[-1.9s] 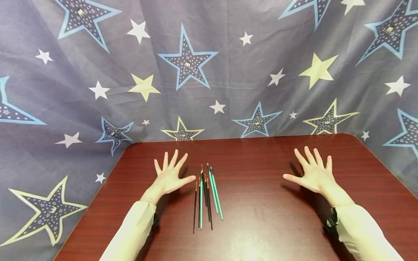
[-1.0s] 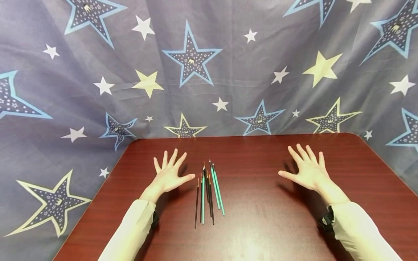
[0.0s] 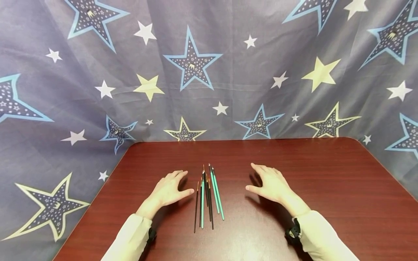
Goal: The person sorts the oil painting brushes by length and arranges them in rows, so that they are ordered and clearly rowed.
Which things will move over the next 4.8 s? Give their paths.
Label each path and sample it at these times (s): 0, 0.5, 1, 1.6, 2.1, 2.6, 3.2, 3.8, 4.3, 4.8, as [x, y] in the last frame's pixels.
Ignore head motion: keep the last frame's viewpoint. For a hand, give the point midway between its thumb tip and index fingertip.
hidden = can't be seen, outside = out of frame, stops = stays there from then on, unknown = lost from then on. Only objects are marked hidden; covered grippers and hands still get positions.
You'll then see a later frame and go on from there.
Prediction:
teal-handled paintbrush: [218, 194] [218, 194] [218, 194] [218, 193] [221, 193] [222, 193] [229, 186] [245, 176] [254, 169] [262, 163]
left hand: [186, 180] [190, 188] [193, 191] stops
right hand: [244, 175] [226, 180] [216, 184] [213, 186] [215, 187] [215, 186] [223, 180] [239, 170] [248, 163] [257, 158]

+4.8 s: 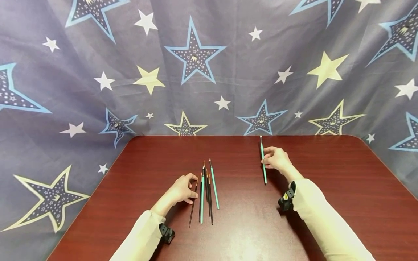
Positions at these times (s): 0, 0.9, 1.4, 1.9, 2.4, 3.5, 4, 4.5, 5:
teal-handled paintbrush: [263, 160] [269, 159] stops
right hand: [258, 155] [264, 156] [264, 156] [265, 157] [265, 157] [227, 167] [213, 172] [209, 176] [210, 178]

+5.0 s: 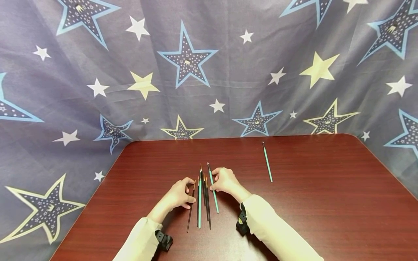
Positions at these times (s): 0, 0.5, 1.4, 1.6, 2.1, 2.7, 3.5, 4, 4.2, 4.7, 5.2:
teal-handled paintbrush: [213, 187] [214, 189] [216, 186] [218, 185] [227, 180] [247, 173] [267, 164] [272, 163] stops
right hand: [207, 181] [208, 182] [210, 178] [211, 176] [221, 171] [240, 165] [262, 157] [268, 156] stops

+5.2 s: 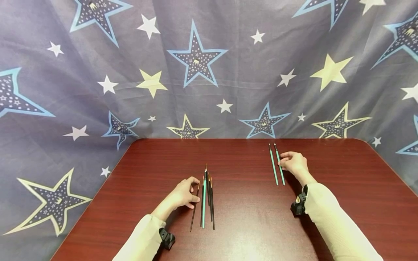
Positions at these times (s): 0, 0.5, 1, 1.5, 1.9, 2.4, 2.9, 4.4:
right hand: [276, 159] [276, 159] [266, 162] [244, 171] [229, 177] [213, 187] [206, 190] [213, 191]

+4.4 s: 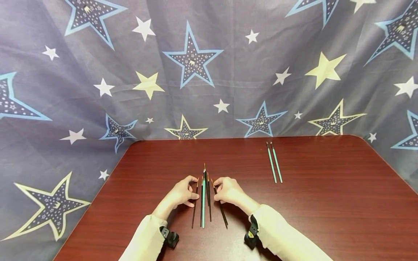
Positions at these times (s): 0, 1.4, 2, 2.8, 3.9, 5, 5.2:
black paintbrush: [219, 204] [252, 201] [268, 203] [282, 212] stops
right hand: [212, 191] [243, 190] [260, 191] [274, 199] [274, 202] [264, 191] [251, 189]

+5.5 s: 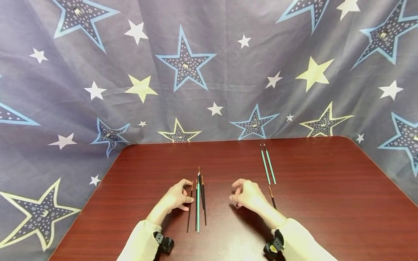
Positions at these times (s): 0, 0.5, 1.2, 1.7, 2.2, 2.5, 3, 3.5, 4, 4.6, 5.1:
black paintbrush: [204, 200] [204, 200] [204, 200] [208, 202] [210, 203] [210, 204] [212, 204] [222, 201] [242, 197] [260, 198] [277, 204]
right hand: [227, 191] [205, 194] [200, 193] [202, 194] [203, 195] [204, 195] [206, 195] [216, 191] [235, 188] [252, 189] [269, 194]

